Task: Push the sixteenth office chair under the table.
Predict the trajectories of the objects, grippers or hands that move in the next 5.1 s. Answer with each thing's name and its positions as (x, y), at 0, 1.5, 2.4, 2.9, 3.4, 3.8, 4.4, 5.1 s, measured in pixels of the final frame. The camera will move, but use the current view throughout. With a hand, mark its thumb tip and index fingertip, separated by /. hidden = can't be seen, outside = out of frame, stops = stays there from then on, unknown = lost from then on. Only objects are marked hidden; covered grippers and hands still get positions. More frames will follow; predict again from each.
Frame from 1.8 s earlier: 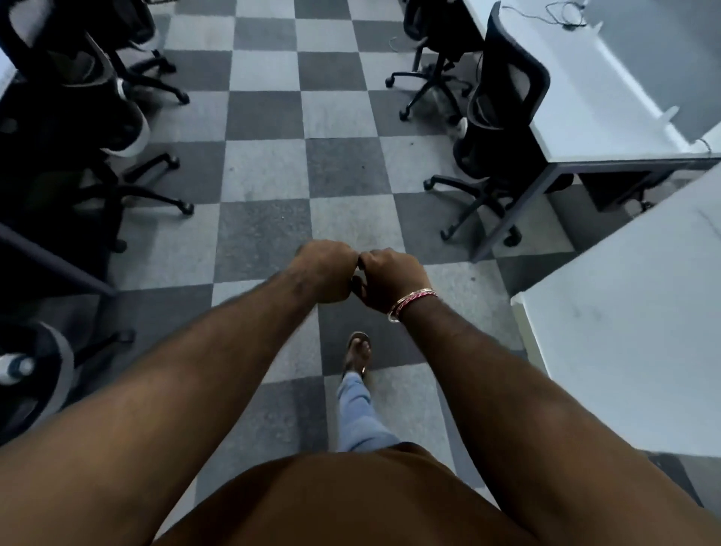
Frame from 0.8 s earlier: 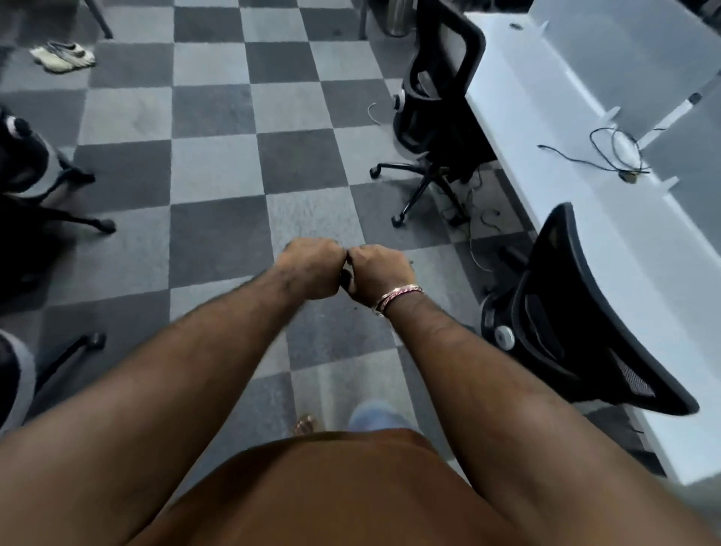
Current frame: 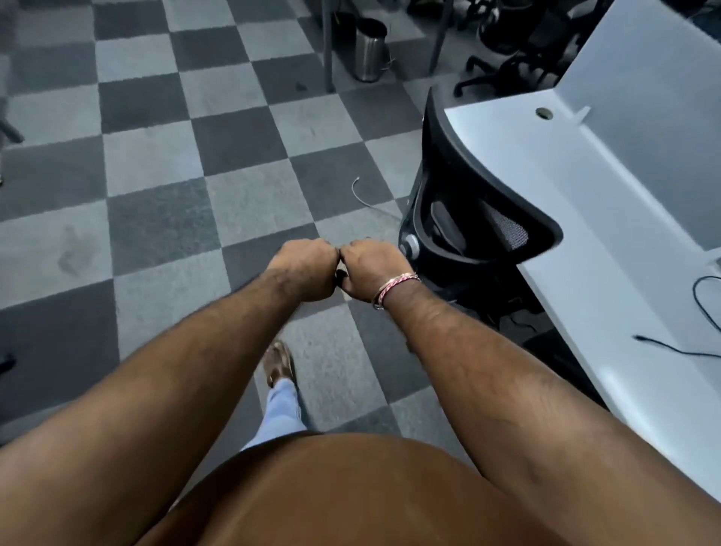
left hand: (336, 272)/(331, 263) outside outside (673, 2)/(673, 7) (707, 5)/(705, 12) outside outside outside
right hand: (339, 271)/(346, 258) outside outside (678, 2)/(681, 8) (711, 4)/(713, 11) outside outside outside

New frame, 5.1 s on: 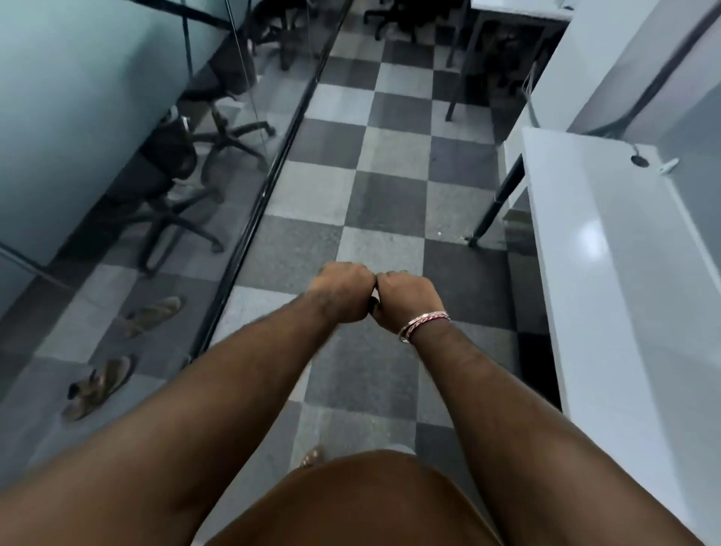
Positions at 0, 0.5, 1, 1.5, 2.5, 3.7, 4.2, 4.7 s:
black mesh-back office chair: (401, 11) (401, 11) (401, 11) (401, 11) (401, 11) (401, 11) outside outside
left hand: (372, 295)/(369, 284) (347, 144)/(346, 142) (364, 59)/(364, 60) outside outside outside outside outside
right hand: (372, 299)/(380, 289) (353, 138)/(357, 137) (369, 55)/(373, 56) outside outside outside outside outside

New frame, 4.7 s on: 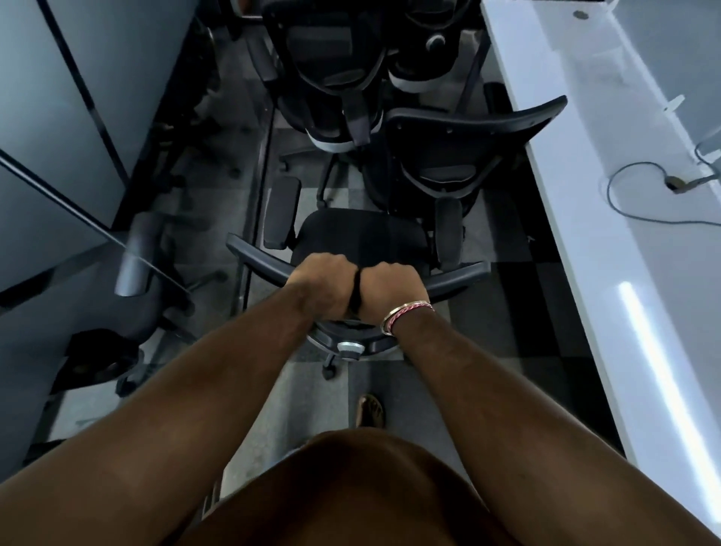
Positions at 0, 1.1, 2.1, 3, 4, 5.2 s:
black mesh-back office chair: (360, 253) (438, 382) outside outside hidden hidden
left hand: (342, 289)/(337, 292) outside outside outside unknown
right hand: (362, 293)/(371, 295) outside outside unknown

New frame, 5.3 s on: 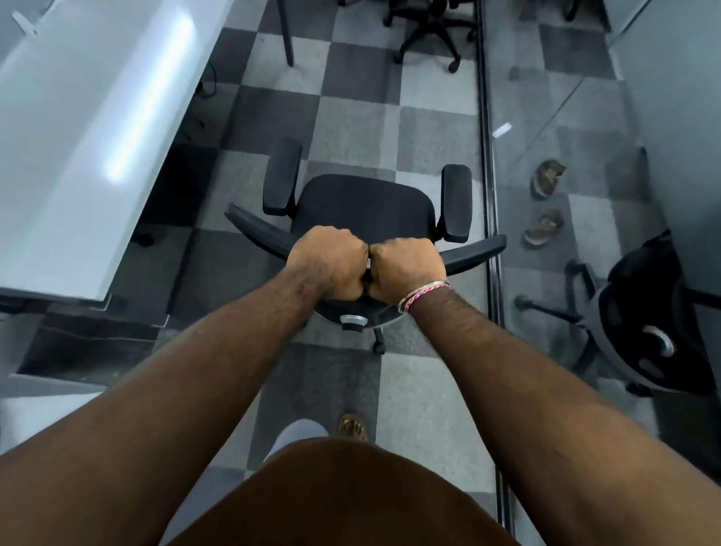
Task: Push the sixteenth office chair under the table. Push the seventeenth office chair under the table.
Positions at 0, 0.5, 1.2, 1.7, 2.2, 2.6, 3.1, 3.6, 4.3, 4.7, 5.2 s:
black mesh-back office chair: (366, 218) (336, 113) (304, 26) outside outside outside outside outside outside outside hidden
left hand: (362, 273)/(346, 271) (335, 102)/(321, 98) outside outside outside outside outside outside outside outside outside
right hand: (370, 273)/(383, 271) (343, 101)/(353, 99) outside outside outside outside outside outside outside outside outside

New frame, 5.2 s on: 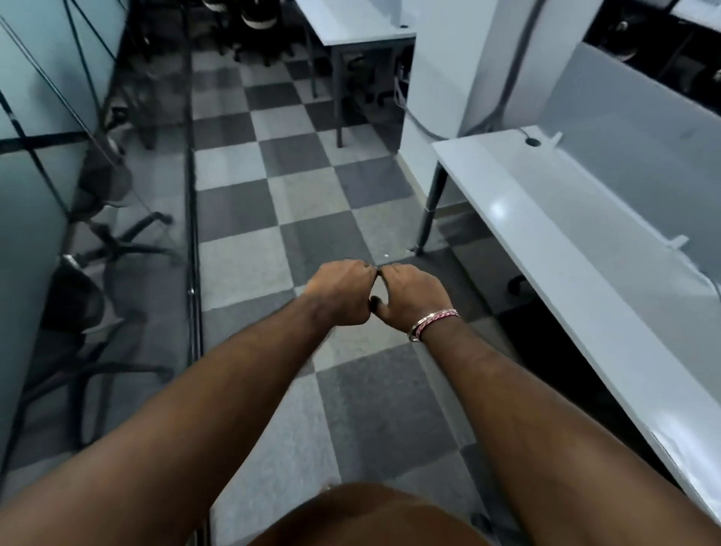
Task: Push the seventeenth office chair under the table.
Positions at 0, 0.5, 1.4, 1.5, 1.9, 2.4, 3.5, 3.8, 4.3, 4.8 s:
left hand: (368, 300)/(374, 283) (318, 165)/(318, 159) (247, 37)/(248, 37) (244, 32)/(244, 32) outside outside outside outside outside outside
right hand: (372, 301)/(383, 282) (320, 163)/(323, 155) (252, 33)/(255, 31) (248, 28)/(250, 26) outside outside outside outside outside outside

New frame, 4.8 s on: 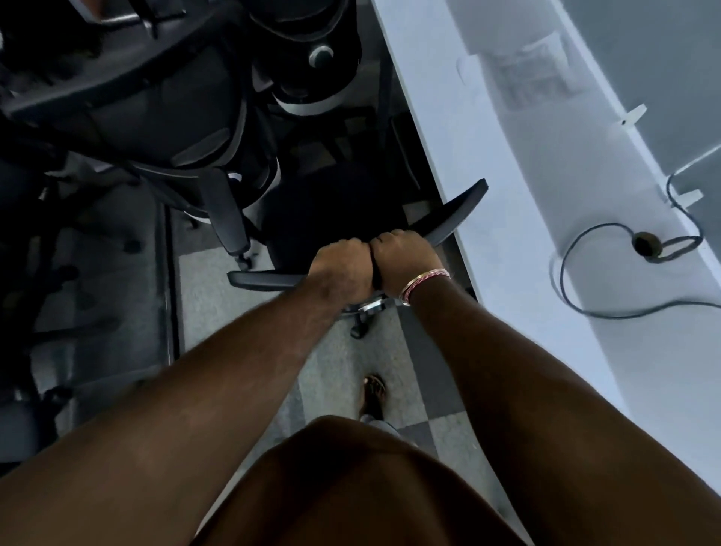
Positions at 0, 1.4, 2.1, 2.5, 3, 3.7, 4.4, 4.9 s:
black mesh-back office chair: (344, 225) (369, 349) outside outside outside outside outside outside
left hand: (374, 276)/(365, 259) (256, 518)/(237, 501) outside outside outside outside outside unknown
right hand: (377, 267)/(378, 256) (272, 509)/(279, 515) outside outside outside outside outside unknown

